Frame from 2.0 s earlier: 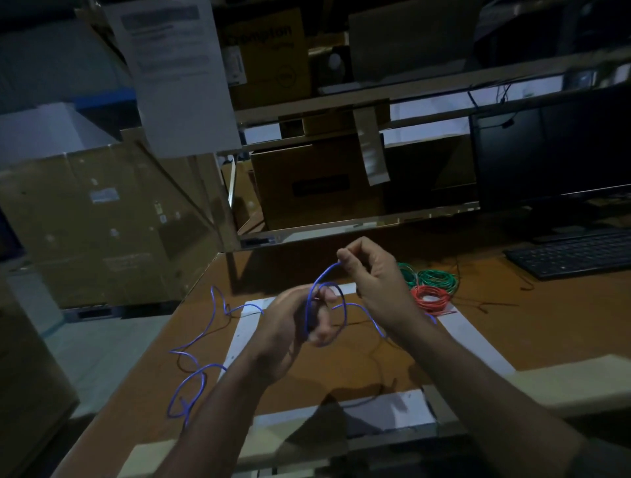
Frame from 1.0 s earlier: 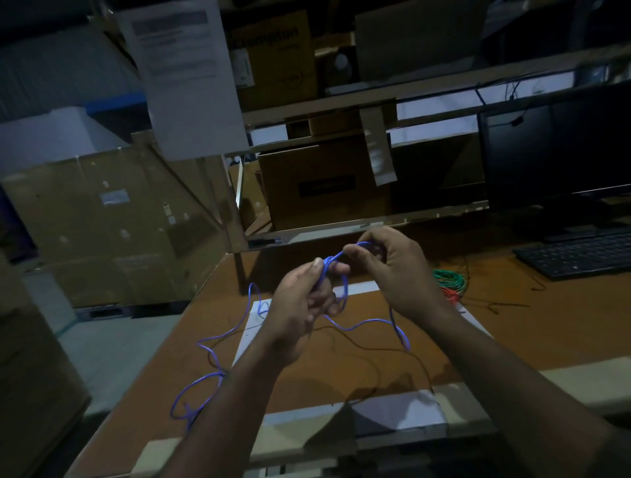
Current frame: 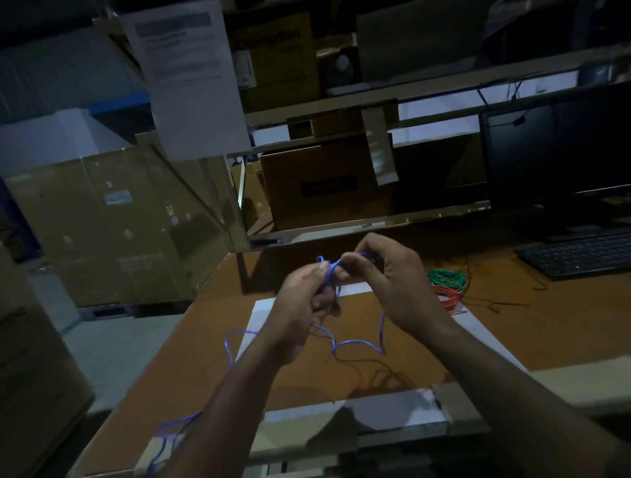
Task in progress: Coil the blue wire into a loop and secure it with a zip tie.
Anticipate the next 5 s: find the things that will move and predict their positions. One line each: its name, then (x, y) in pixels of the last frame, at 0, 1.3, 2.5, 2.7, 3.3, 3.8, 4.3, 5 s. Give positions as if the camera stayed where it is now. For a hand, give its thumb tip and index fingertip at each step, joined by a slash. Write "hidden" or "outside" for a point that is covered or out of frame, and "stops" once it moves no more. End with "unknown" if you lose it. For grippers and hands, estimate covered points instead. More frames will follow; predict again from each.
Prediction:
blue wire: (330, 274) (337, 269) (336, 271) (310, 254) (305, 261) (319, 267) (290, 266) (317, 265)
left hand: (323, 260)/(343, 278) (326, 250)/(354, 260) (319, 243)/(342, 267) (282, 232)/(300, 235) (316, 257)/(337, 272) (300, 243)/(311, 258) (268, 239)/(287, 241) (320, 255)/(345, 266)
right hand: (346, 254)/(357, 265) (359, 259)/(363, 265) (359, 257)/(368, 265) (382, 252)/(380, 271) (336, 280)/(330, 280) (354, 268)/(355, 273) (336, 317)/(340, 324) (359, 239)/(368, 252)

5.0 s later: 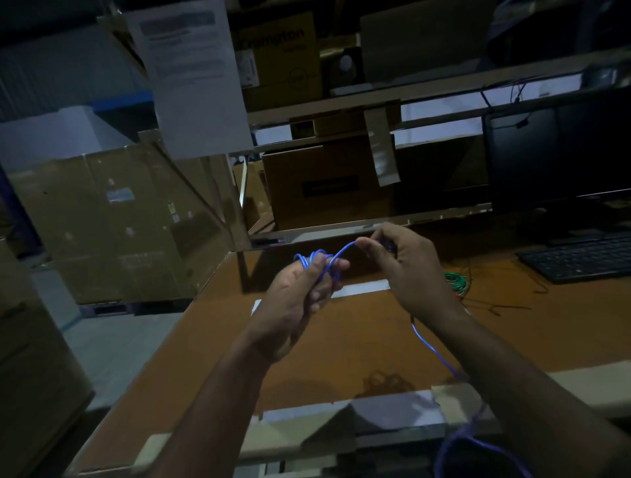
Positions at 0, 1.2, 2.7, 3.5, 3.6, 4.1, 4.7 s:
blue wire: (317, 264) (305, 276) (308, 290) (315, 289) (311, 290) (288, 276) (319, 290)
left hand: (320, 254)/(346, 265) (317, 275)/(335, 269) (324, 287)/(337, 298) (313, 270)/(328, 273) (311, 271)/(329, 265) (300, 268)/(311, 254) (338, 290)/(351, 287)
right hand: (360, 239)/(369, 251) (356, 242)/(355, 257) (353, 290)/(356, 293) (370, 282)/(366, 282) (359, 313)/(352, 292) (325, 329)/(323, 329) (355, 255)/(347, 258)

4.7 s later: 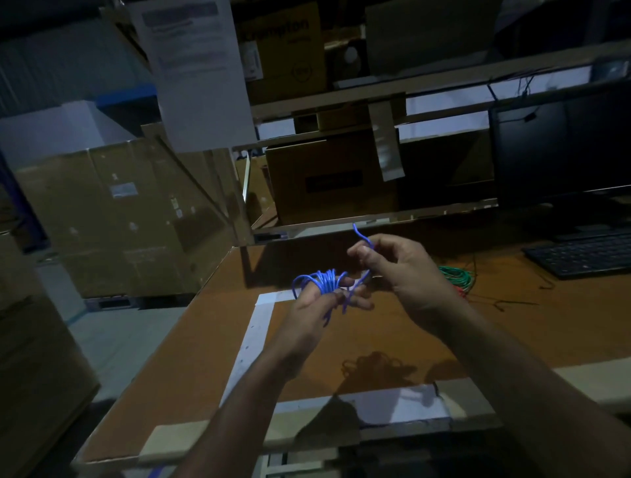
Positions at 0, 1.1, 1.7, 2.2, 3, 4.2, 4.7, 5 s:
blue wire: (323, 284) (353, 292) (350, 290) (354, 291) (359, 299) (344, 286) (366, 297) (377, 305)
left hand: (342, 285)/(355, 282) (340, 265)/(342, 290) (354, 282)/(350, 267) (349, 280)/(356, 271) (345, 272)/(350, 282) (339, 266)/(343, 257) (348, 269)/(367, 275) (373, 265)/(381, 290)
right hand: (360, 250)/(351, 252) (366, 265)/(338, 255) (357, 271)/(354, 271) (354, 278)/(357, 274) (365, 263)/(356, 264) (369, 265)/(367, 269) (385, 268)/(380, 273) (398, 273)/(393, 278)

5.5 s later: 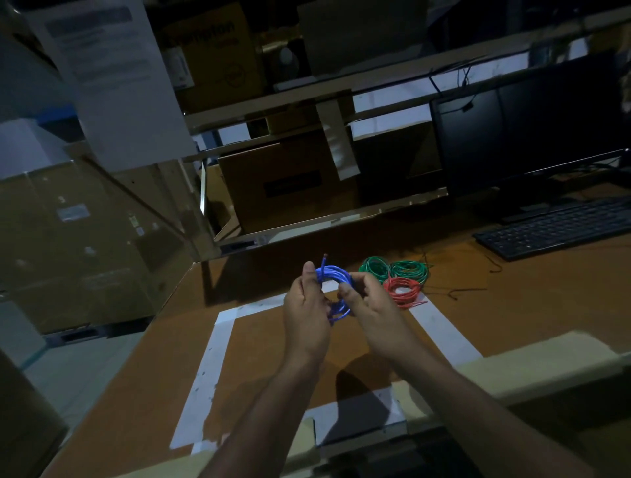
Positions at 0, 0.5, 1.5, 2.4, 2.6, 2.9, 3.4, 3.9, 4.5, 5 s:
blue wire: (333, 292) (342, 300) (350, 287) (356, 295) (360, 295) (365, 297) (394, 299) (413, 301) (386, 289) (315, 283)
black zip tie: (467, 290) (467, 290) (467, 290) (467, 290) (467, 290) (467, 290) (467, 290) (446, 288) (441, 281) (327, 283)
left hand: (308, 264)/(333, 272) (352, 282)/(352, 284) (320, 275)/(359, 283) (347, 280)/(360, 291) (339, 265)/(362, 294) (342, 263)/(375, 282) (389, 278)/(399, 298) (401, 279)/(407, 304) (372, 272)/(385, 293) (300, 270)/(315, 284)
right hand: (339, 282)/(338, 274) (351, 282)/(341, 272) (369, 274)/(363, 258) (368, 261)/(357, 273) (369, 261)/(361, 277) (377, 263)/(364, 280) (403, 267)/(399, 287) (448, 285)/(459, 293) (444, 276)/(445, 278) (345, 286)/(330, 277)

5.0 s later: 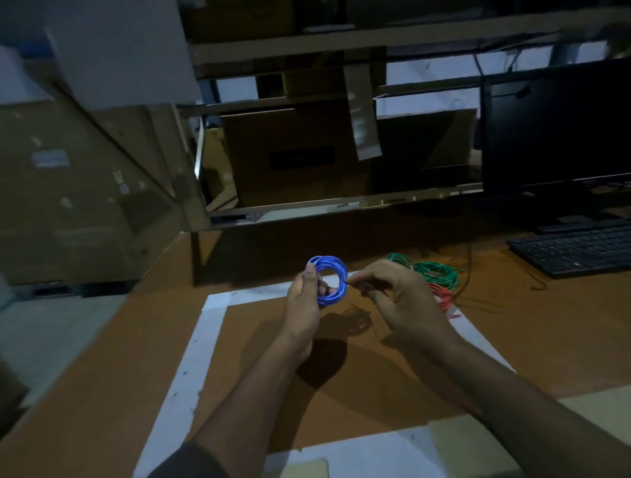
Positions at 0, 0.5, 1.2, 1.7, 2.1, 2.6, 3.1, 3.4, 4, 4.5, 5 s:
blue wire: (327, 280) (329, 281) (341, 300) (343, 300) (344, 301) (343, 299) (344, 298) (347, 299) (342, 294) stops
black zip tie: (347, 283) (332, 283) (340, 277) (340, 273) (340, 273) (340, 274) (345, 273) (347, 272) (353, 267) stops
left hand: (311, 262)/(327, 280) (310, 263)/(326, 284) (327, 277)/(337, 284) (337, 272)/(348, 273) (338, 273)/(346, 274) (335, 272)/(344, 273) (341, 270)/(348, 270) (343, 271)/(349, 271) stops
right hand: (367, 289)/(350, 276) (358, 309)/(341, 295) (354, 305)/(353, 291) (355, 301)/(355, 289) (358, 286)/(364, 268) (357, 283)/(362, 285) (357, 272)/(357, 270) (360, 269)/(361, 264) stops

